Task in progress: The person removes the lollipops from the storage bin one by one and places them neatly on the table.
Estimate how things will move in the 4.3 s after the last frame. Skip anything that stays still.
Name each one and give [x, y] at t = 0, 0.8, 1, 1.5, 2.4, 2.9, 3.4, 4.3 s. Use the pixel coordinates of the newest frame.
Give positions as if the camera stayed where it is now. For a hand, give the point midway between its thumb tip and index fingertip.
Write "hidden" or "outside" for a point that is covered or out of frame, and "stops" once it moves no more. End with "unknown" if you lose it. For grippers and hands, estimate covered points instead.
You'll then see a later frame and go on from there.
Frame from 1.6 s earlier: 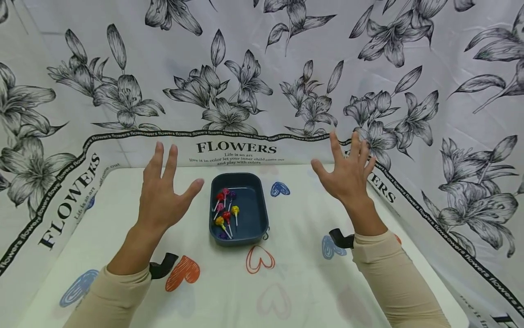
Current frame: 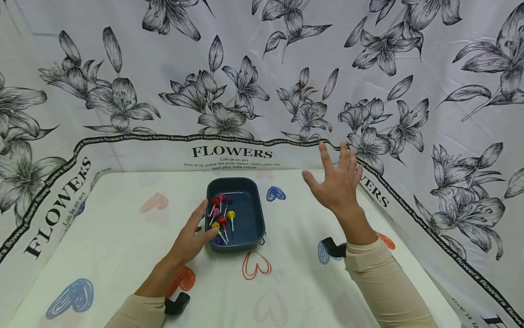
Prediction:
left hand: [206, 214] [210, 227] stops

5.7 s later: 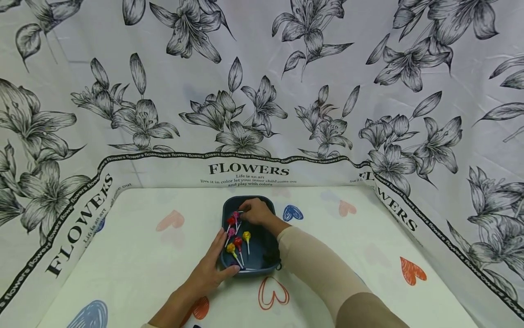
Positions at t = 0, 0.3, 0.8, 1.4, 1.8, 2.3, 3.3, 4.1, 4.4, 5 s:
purple lollipop: [242, 219] [243, 214] [248, 202] [256, 182] [274, 176] [299, 178] [303, 194] [298, 212] [297, 217] [297, 222]
right hand: [233, 214] [234, 210] [237, 197] [247, 177] [265, 170] [288, 173] [294, 190] [289, 207] [288, 211] [288, 217]

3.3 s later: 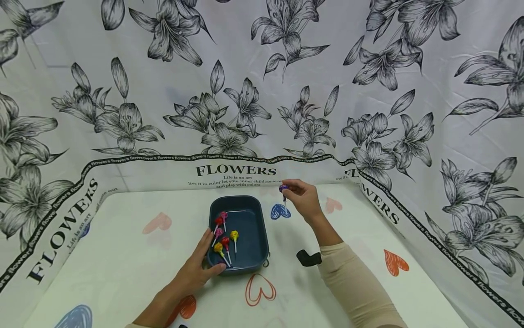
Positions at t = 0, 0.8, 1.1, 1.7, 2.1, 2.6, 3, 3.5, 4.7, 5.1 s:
purple lollipop: [283, 190] [283, 209] [281, 215] [282, 219] stops
right hand: [278, 187] [275, 206] [274, 210] [275, 216] [275, 216] [281, 197] [287, 180] [289, 173] [238, 195] [226, 204]

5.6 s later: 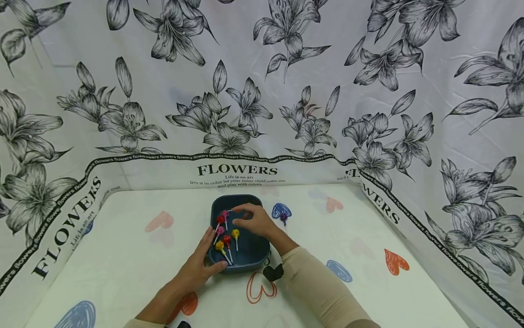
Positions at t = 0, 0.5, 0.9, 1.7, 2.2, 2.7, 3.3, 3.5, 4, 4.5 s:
yellow lollipop: [235, 234] [235, 234] [236, 233] [236, 230] [238, 213] [244, 206] [268, 201] [279, 200] [305, 190] [313, 186]
right hand: [226, 217] [223, 225] [224, 231] [225, 229] [229, 209] [236, 203] [262, 200] [272, 199] [301, 188] [309, 183]

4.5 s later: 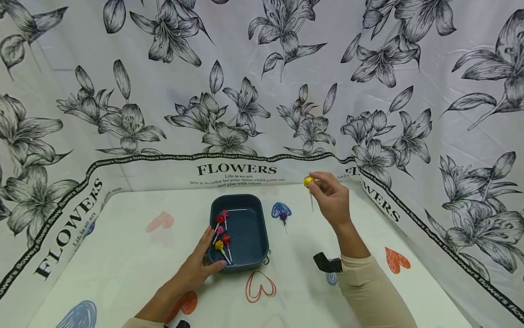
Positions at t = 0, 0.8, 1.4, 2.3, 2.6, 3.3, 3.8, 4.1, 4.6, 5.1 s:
yellow lollipop: [309, 184] [302, 199] [299, 209] [297, 214] stops
right hand: [305, 181] [297, 196] [294, 206] [291, 212] [290, 211] [295, 200] [302, 181] [299, 174] [280, 163] [243, 164]

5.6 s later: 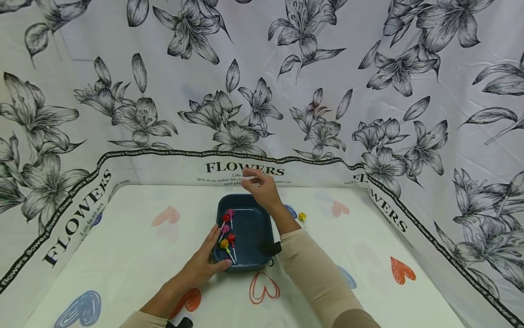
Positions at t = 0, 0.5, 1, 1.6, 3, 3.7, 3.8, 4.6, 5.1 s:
pink lollipop: [231, 212] [231, 212] [231, 212] [230, 214] [235, 203] [243, 186] [245, 186] [292, 185] [325, 180]
right hand: [236, 177] [227, 191] [222, 202] [220, 212] [225, 199] [235, 184] [237, 183] [286, 183] [320, 180]

